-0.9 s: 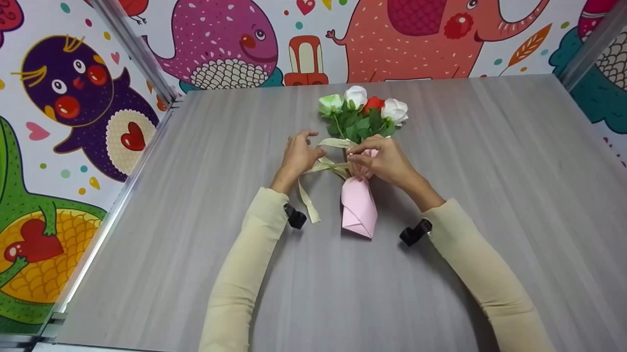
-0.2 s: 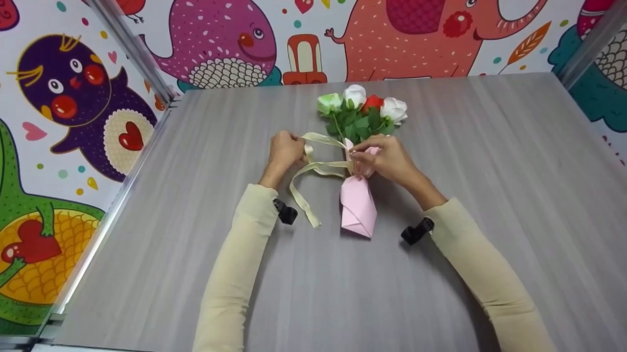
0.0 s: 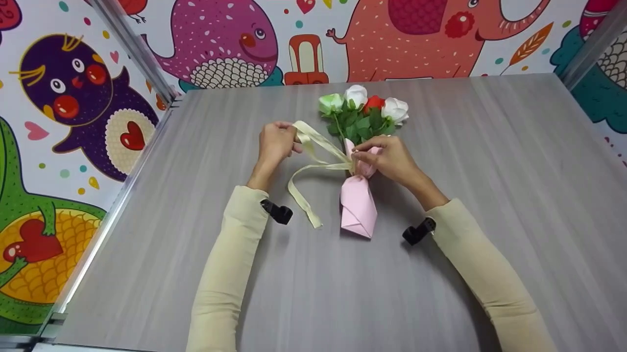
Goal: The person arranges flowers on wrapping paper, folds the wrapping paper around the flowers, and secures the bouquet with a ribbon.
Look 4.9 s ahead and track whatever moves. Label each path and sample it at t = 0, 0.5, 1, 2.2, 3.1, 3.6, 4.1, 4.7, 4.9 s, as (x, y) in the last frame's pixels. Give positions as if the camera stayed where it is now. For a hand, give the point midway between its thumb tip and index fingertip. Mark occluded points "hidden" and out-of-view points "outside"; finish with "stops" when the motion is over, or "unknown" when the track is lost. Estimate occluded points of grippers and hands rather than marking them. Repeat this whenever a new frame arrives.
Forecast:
cream satin ribbon: (331, 164) (335, 167) (350, 175) (351, 180) (352, 174) (355, 176) stops
left hand: (295, 135) (320, 152) (356, 188) (352, 167) (337, 167) (350, 173) (351, 177) (346, 172) (347, 173)
right hand: (354, 158) (356, 158) (355, 156) (354, 162) (383, 188) (380, 186) (378, 183) (371, 181) (362, 172)

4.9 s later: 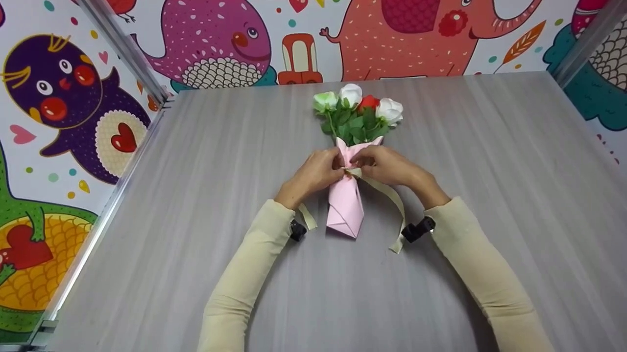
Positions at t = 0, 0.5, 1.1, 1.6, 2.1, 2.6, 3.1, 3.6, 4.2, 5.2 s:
right hand: (357, 172) (349, 173) (347, 174) (348, 175) (347, 174) (346, 173) (344, 166) (344, 172) (358, 163) (356, 168)

